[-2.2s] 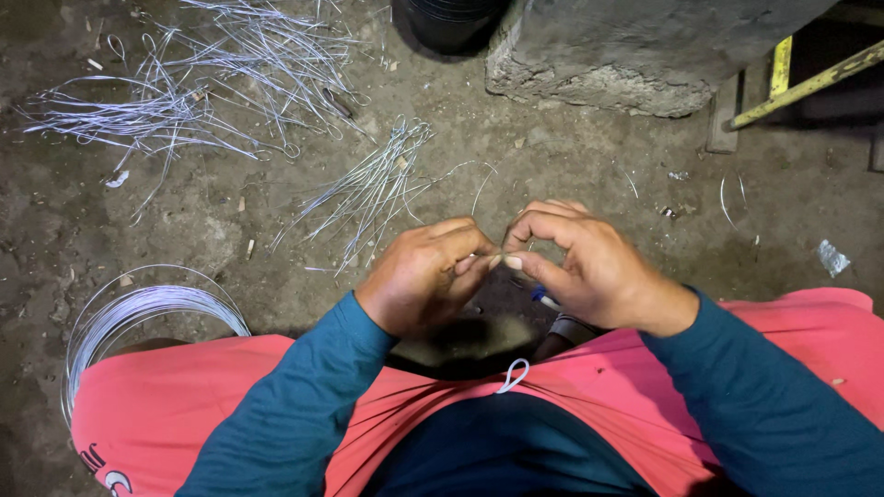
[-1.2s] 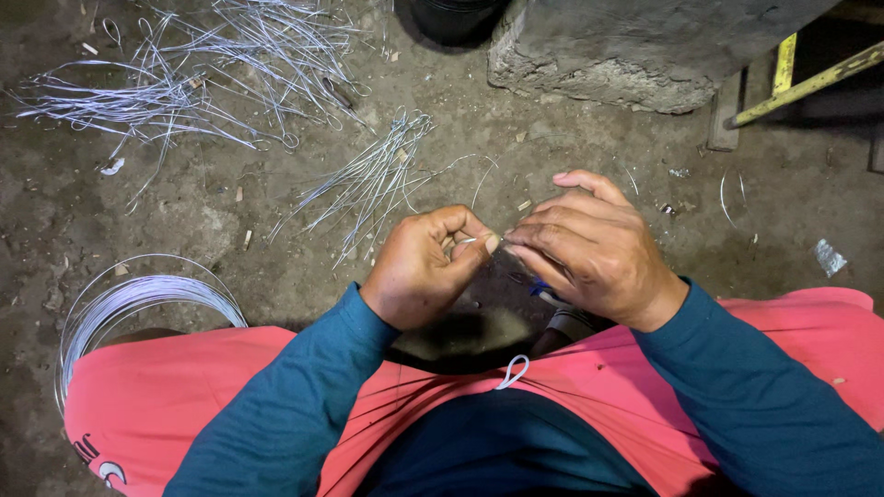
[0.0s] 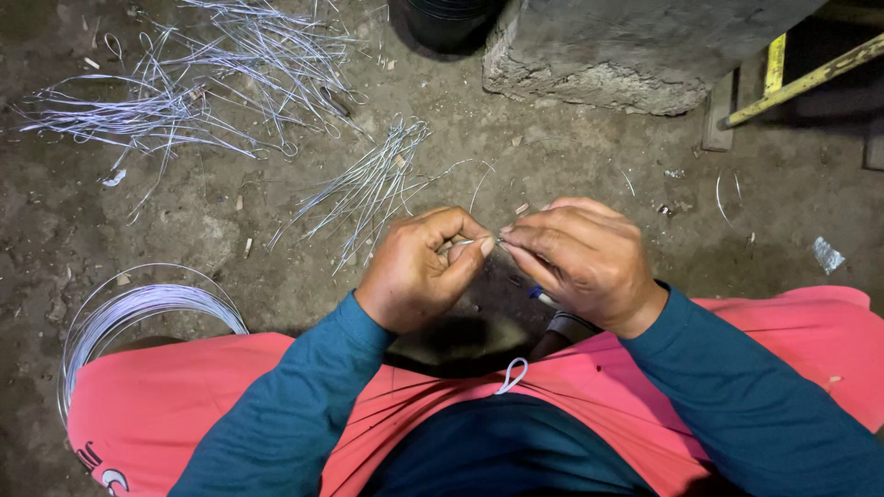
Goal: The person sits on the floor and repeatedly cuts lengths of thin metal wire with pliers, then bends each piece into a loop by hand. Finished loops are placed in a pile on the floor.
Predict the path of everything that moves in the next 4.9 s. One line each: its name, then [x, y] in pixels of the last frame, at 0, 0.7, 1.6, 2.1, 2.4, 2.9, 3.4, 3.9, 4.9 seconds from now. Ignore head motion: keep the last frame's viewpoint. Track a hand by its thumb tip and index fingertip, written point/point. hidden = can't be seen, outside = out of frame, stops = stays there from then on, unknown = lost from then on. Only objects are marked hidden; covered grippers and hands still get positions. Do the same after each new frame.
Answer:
blue-handled pliers: [539, 293] [539, 293] [539, 293] [539, 293] [539, 293] [532, 282] [521, 270] [453, 225] [430, 236]
looped wire bundle: [496, 240] [512, 273] [509, 271] [508, 227] [497, 206] [463, 155] [485, 113] [507, 123] [518, 144]
left hand: [486, 246]/[482, 243] [493, 291]/[497, 280] [498, 283]/[494, 272] [512, 260]/[495, 218] [504, 249]/[503, 229] [468, 212]/[472, 203] [424, 178]/[416, 169] [420, 190]/[416, 171] [420, 229]/[431, 182]
right hand: [504, 244]/[510, 234] [523, 285]/[529, 278] [525, 280]/[531, 270] [520, 224]/[517, 223] [513, 226]/[507, 229] [558, 301]/[560, 285] [534, 289]/[548, 284] [491, 256]/[489, 255] [479, 264]/[478, 248]

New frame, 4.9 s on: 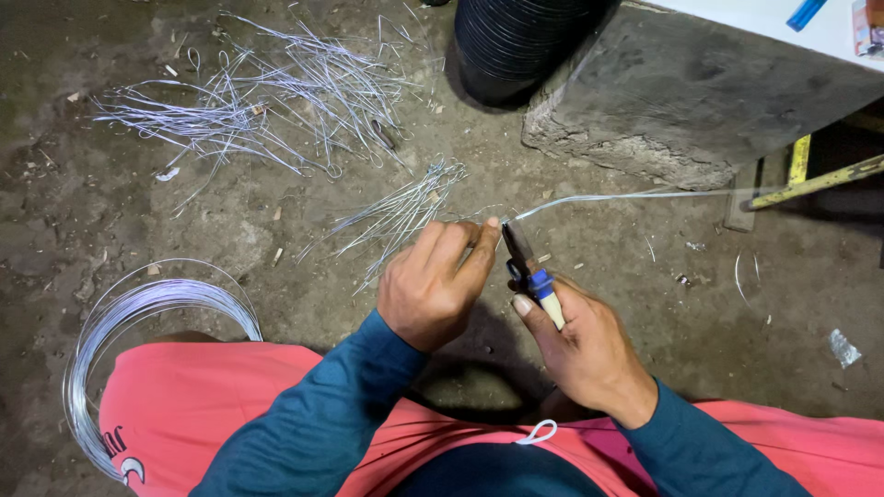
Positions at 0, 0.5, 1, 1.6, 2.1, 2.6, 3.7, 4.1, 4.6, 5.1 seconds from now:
blue-handled pliers: [535, 277] [534, 278] [533, 279] [531, 279] [527, 283] [527, 286] [535, 286] [563, 260] [563, 262] [557, 264]
looped wire bundle: [580, 197] [579, 190] [571, 181] [566, 176] [562, 183] [565, 186] [560, 184] [539, 181] [511, 195] [483, 201]
left hand: [477, 261]/[497, 220] [490, 251]/[492, 230] [488, 247]/[487, 235] [487, 245]/[485, 239] [491, 247]/[495, 250] [493, 247]/[497, 251] [491, 247]/[499, 256] [489, 246]/[498, 249] [498, 260]/[518, 256] [498, 257]/[513, 256]
right hand: [522, 303]/[521, 287] [521, 303]/[527, 289] [522, 300]/[533, 295] [525, 297]/[530, 289] [520, 297]/[523, 283] [522, 298]/[526, 286] [525, 291]/[531, 286] [534, 279]/[554, 294] [522, 284]/[546, 297] [524, 299]/[527, 291]

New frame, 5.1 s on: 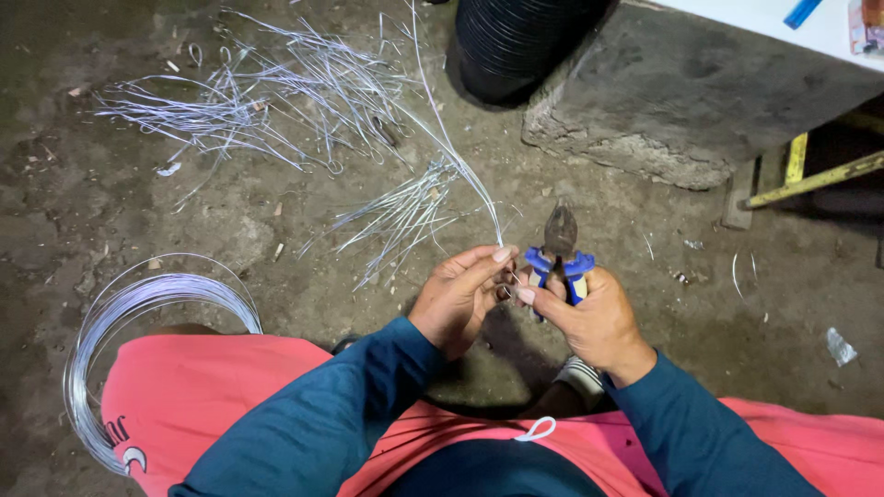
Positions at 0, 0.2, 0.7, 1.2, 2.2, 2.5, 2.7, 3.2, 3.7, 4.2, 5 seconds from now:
blue-handled pliers: [559, 257] [564, 263] [531, 301] [542, 262] [590, 223] [561, 264] [540, 270] [534, 270] [552, 294] [550, 303] [559, 346]
looped wire bundle: [485, 197] [468, 204] [412, 211] [419, 151] [521, 259] [496, 223] [493, 221] [497, 232] [512, 254] [328, 104] hidden
left hand: [500, 253]/[514, 252] [480, 234]/[495, 229] [335, 139]/[348, 130] [407, 172]/[414, 171] [514, 268]/[517, 267] [486, 237]/[491, 237] [485, 232]/[486, 228] [489, 241]/[490, 238] [502, 260]/[499, 266] [321, 114]/[324, 110] [422, 231]/[423, 217]
right hand: [525, 295]/[528, 287] [531, 301]/[541, 294] [507, 339]/[503, 324] [511, 292]/[539, 306] [546, 248]/[554, 249] [547, 275]/[553, 276] [533, 288]/[543, 284] [526, 286]/[540, 282] [545, 323]/[550, 340] [552, 326]/[569, 326] [580, 378]/[578, 378]

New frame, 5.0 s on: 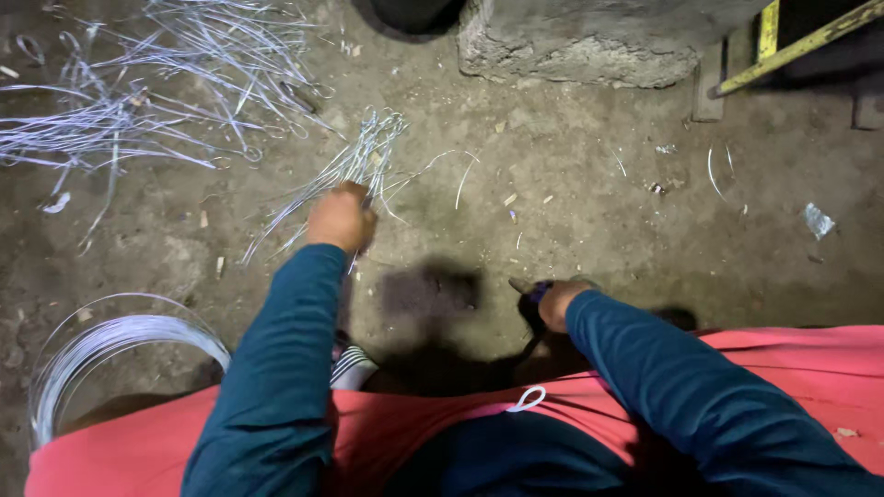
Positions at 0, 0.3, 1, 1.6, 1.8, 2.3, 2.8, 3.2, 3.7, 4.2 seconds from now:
blue-handled pliers: [537, 291] [539, 317] stops
looped wire bundle: hidden hidden hidden [390, 142] [392, 131] [330, 155] [330, 217] [350, 220] [352, 189] [376, 256]
left hand: [368, 212]/[366, 195] [403, 221]/[399, 183] [407, 189]/[400, 191] [400, 156]/[399, 141] [395, 147]/[394, 127] [332, 133]/[342, 129] [302, 151]/[311, 140] [313, 172]/[332, 144] [348, 190]/[375, 175] [336, 181]/[358, 170]
right hand: [563, 323]/[562, 320] [526, 276]/[529, 274] [461, 180]/[471, 189] [461, 205]/[463, 204] [459, 207]/[459, 196] [461, 241]/[457, 218] [475, 278]/[473, 250] [454, 312]/[447, 288] [447, 350]/[430, 332] [428, 343]/[429, 332]

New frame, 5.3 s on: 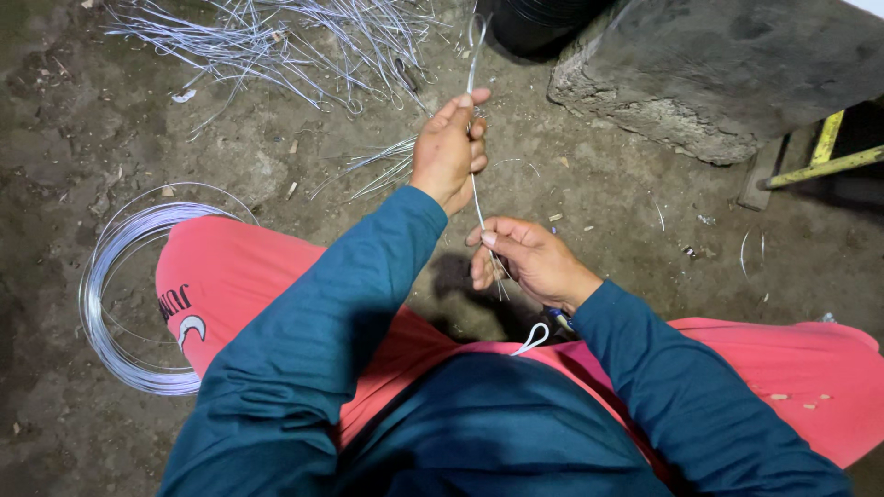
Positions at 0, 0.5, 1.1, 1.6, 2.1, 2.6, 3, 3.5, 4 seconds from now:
looped wire bundle: [472, 159] [483, 120] [484, 115] [484, 116] [529, 88] [616, 142] [603, 148] [578, 160] [569, 171]
left hand: [466, 103]/[487, 98] [485, 132]/[502, 132] [480, 146]/[497, 148] [481, 143]/[499, 147] [499, 154]/[512, 167] [529, 202]/[530, 226] [533, 194]/[540, 176] [562, 177]/[563, 171] [554, 186]/[562, 171]
right hand: [489, 233]/[472, 239] [488, 246]/[479, 259] [499, 252]/[501, 241] [490, 251]/[501, 234] [522, 223]/[525, 199] [702, 108]/[686, 98] [660, 130]/[650, 130] [578, 171]/[572, 174] [572, 180]/[564, 186]

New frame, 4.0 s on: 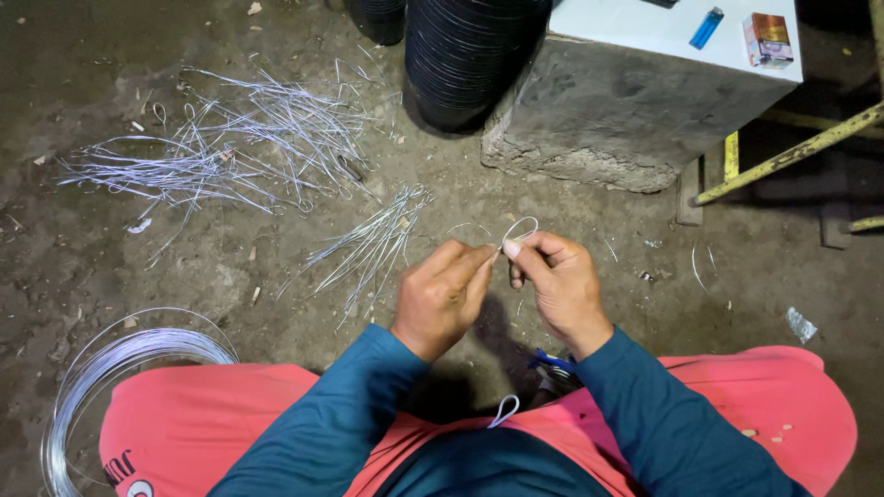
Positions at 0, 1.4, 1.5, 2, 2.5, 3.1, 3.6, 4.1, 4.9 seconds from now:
looped wire bundle: [504, 243] [486, 264] [487, 270] [486, 276] [488, 278] [480, 277] [481, 266] [495, 287] [478, 267]
left hand: [489, 264]/[493, 250] [477, 269]/[477, 261] [480, 278]/[482, 270] [476, 284]/[479, 279] [476, 288]/[478, 278] [472, 280]/[476, 275] [473, 271]/[473, 260] [483, 294]/[485, 286] [469, 275]/[467, 265]
right hand: [512, 246]/[507, 253] [497, 284]/[499, 274] [500, 275]/[506, 267] [492, 282]/[490, 284] [501, 276]/[506, 269] [489, 287]/[477, 288] [493, 284]/[481, 284] [507, 274]/[506, 277] [486, 284]/[480, 287]

